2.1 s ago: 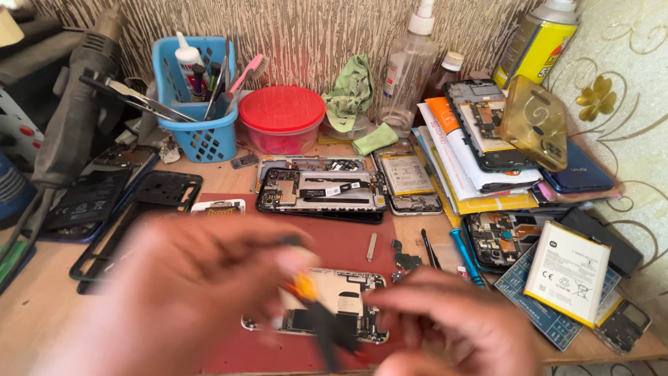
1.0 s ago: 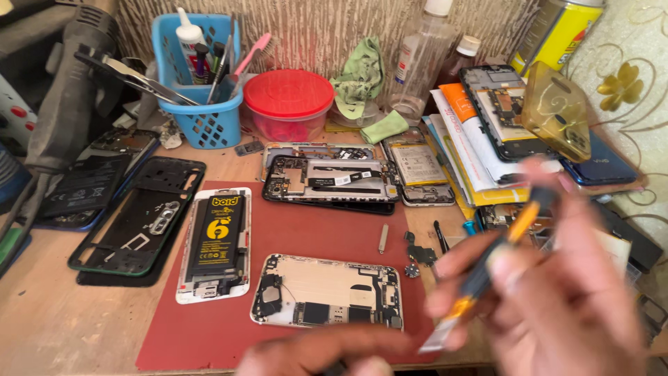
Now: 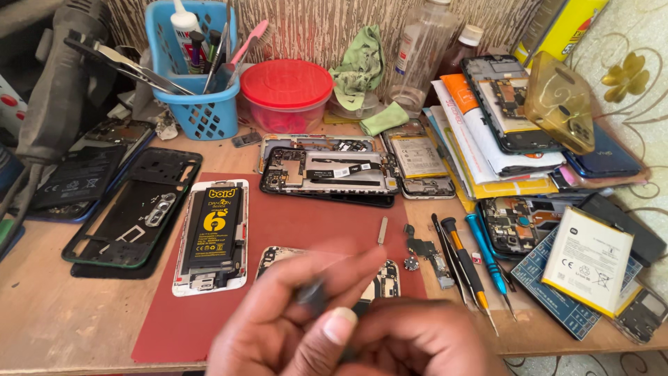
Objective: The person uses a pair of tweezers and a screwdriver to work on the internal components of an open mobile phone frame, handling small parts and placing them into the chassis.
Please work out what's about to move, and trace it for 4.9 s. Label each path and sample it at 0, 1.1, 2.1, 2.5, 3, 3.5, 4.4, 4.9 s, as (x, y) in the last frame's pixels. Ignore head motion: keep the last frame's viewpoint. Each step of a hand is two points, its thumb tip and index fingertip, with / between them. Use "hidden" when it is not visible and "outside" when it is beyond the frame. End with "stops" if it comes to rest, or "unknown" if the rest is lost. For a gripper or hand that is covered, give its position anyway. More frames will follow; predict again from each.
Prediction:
black and red-orange screwdriver: (322, 308) (488, 234) (471, 248) stops
black and blue screwdriver: hidden hidden hidden hidden hidden hidden (352, 333) (494, 317)
left hand: (344, 313)/(340, 262) (370, 366)/(375, 370) (203, 24)/(212, 3) (204, 45)/(210, 20) (210, 48)/(217, 40) (213, 39)/(216, 36) (360, 346)/(357, 298) unknown
right hand: (365, 363)/(359, 347) (484, 257)/(493, 222) (473, 250)/(467, 225) (473, 241)/(466, 213) (465, 247)/(463, 221) (466, 253)/(464, 226) outside/(362, 297) (526, 298)/(524, 210)

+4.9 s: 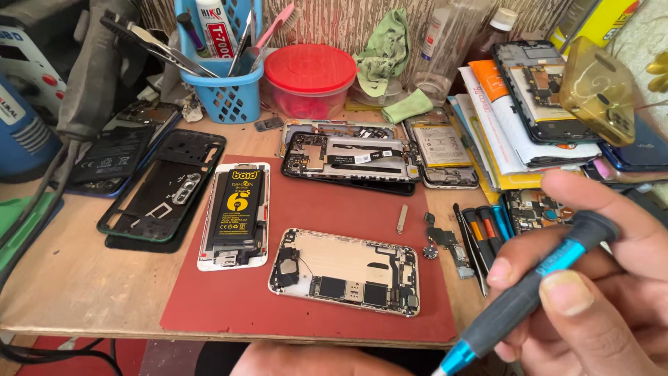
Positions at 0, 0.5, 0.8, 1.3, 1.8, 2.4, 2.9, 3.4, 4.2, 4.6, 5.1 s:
black and blue screwdriver: (522, 298) (534, 299) (554, 252) (465, 238) (444, 241) (442, 235) (440, 238) (458, 257) (250, 296) (359, 347) (346, 322)
black and green screwdriver: hidden hidden hidden hidden hidden hidden hidden hidden (421, 299) (463, 282) (549, 236)
right hand: (559, 280)/(562, 192) (555, 281)/(582, 173) (517, 262)/(603, 158) (440, 250)/(473, 180) (420, 259)/(440, 195) (417, 254)/(430, 181) (416, 268)/(436, 191) (445, 299)/(513, 195) (425, 339)/(399, 337) (477, 292)/(431, 277) (508, 240)/(511, 189)

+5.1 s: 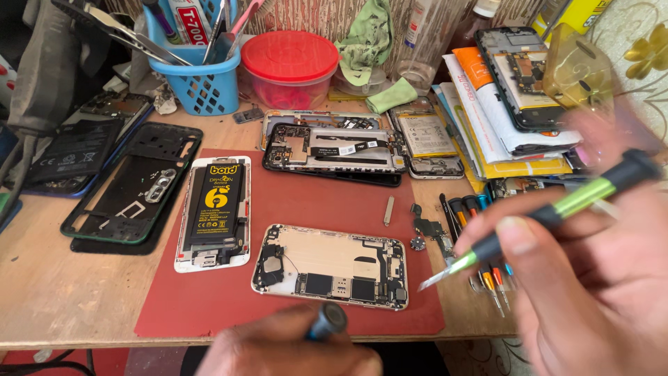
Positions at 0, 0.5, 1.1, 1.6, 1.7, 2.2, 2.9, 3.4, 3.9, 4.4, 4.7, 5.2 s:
black and blue screwdriver: (326, 324) (328, 322) (330, 324) (330, 324) (330, 325) (330, 324) (329, 325) (331, 325) (330, 323) (328, 323) (303, 288) (292, 274)
black and green screwdriver: (527, 228) (436, 230) (432, 232) (429, 233) (431, 233) (422, 235) (406, 245) (420, 230) (415, 239) (515, 192) (532, 191) (327, 298)
left hand: (361, 346)/(355, 333) (375, 355)/(334, 358) (373, 356)/(336, 358) (373, 357)/(338, 358) (373, 356)/(338, 356) (375, 357)/(340, 349) (371, 358)/(335, 358) (372, 359)/(338, 353) (370, 357)/(331, 358) (373, 366)/(342, 355) (341, 333)/(344, 302) (329, 341)/(331, 255)
right hand: (486, 233)/(489, 180) (414, 239)/(448, 173) (411, 241)/(440, 173) (410, 246)/(437, 172) (412, 245)/(440, 172) (393, 258)/(428, 181) (400, 267)/(407, 196) (395, 262)/(418, 190) (410, 266)/(416, 199) (493, 201)/(601, 102) (509, 207)/(604, 114) (483, 217)/(479, 175)

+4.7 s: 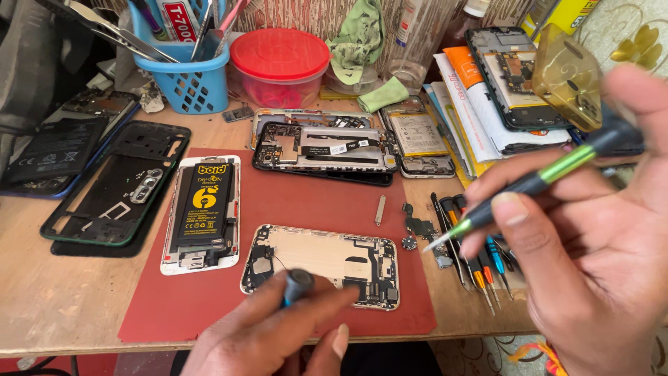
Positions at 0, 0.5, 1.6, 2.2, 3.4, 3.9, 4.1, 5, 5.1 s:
black and yellow screwdriver: (470, 259) (470, 259) (470, 259) (470, 227) (322, 314) (328, 312) (317, 288) hidden hidden
black and red-orange screwdriver: (484, 261) (484, 261) (484, 261) (485, 230) (346, 317) (352, 322) (344, 326) outside outside
black and blue screwdriver: (295, 288) (284, 275) (290, 337) hidden (271, 332) (284, 324) (272, 322) outside outside
black and green screwdriver: (525, 188) (321, 299) (330, 302) hidden (290, 309) (300, 304) (293, 293) (175, 7) outside
slim blue metal screwdriver: (495, 254) (495, 254) (495, 254) (495, 254) (484, 220) (484, 216) (490, 201) (465, 222) (466, 219)
left hand: (334, 333)/(337, 302) (322, 341)/(324, 254) (338, 335)/(328, 302) unknown
right hand: (502, 205)/(596, 111) (477, 215)/(472, 173) (449, 242)/(482, 236) (453, 243)/(483, 241) (481, 252)/(509, 252) (480, 241)/(509, 239) (504, 250)/(519, 251) (461, 262)/(483, 258) (458, 258)/(479, 251)

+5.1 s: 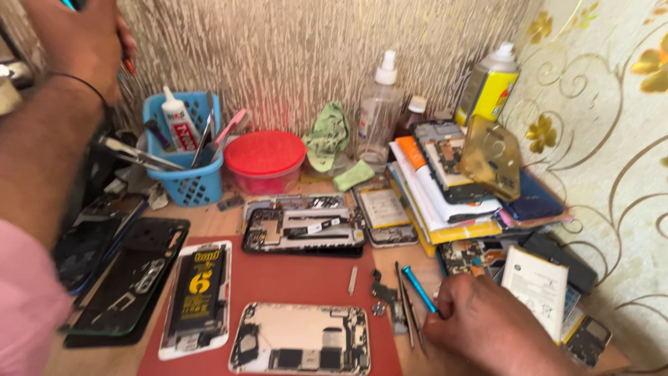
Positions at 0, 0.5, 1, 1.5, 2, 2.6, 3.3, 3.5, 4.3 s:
black and red-orange screwdriver: (128, 65) hidden hidden hidden (159, 73) hidden hidden hidden hidden
black and blue screwdriver: (71, 4) (133, 44) (131, 35) (161, 63) (90, 37) hidden hidden hidden hidden
black and green screwdriver: (177, 126) (138, 30) (126, 14) (158, 45) (88, 43) hidden hidden hidden hidden
left hand: outside/(109, 18) (165, 21)/(156, 35) (151, 24)/(137, 18) (182, 41)/(181, 50) (121, 18)/(119, 29) (209, 79)/(187, 62) (162, 97)/(166, 99) (148, 158)/(155, 156) (134, 117)/(151, 105)

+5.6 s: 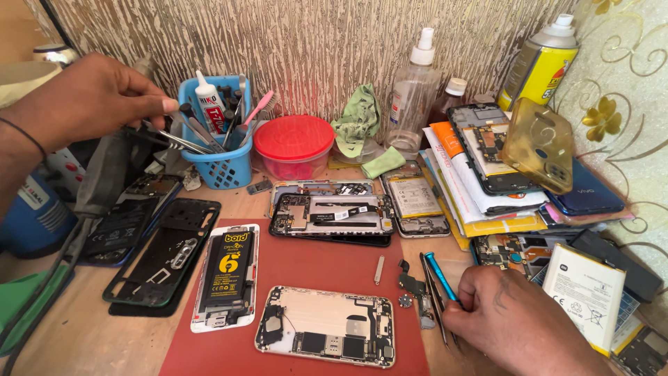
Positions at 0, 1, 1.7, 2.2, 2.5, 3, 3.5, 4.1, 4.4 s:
flat metal pry tool: (179, 139) (179, 139) (167, 120) (254, 111) (404, 302) (424, 273) (407, 273) (417, 275) (408, 265)
left hand: (169, 108)/(163, 117) (151, 118)/(175, 116) (122, 94)/(109, 86) (218, 89)/(223, 86) (362, 253)/(363, 249) (370, 359)/(384, 334) (357, 368)/(387, 329) (345, 328)/(358, 289) (398, 298)/(412, 265)
right hand: (448, 312)/(474, 314) (447, 315)/(472, 318) (449, 309)/(470, 314) (464, 294)/(467, 229) (407, 349)/(412, 326) (402, 314)/(400, 311) (394, 309)/(393, 307) (402, 320)/(384, 296) (405, 320)/(391, 302)

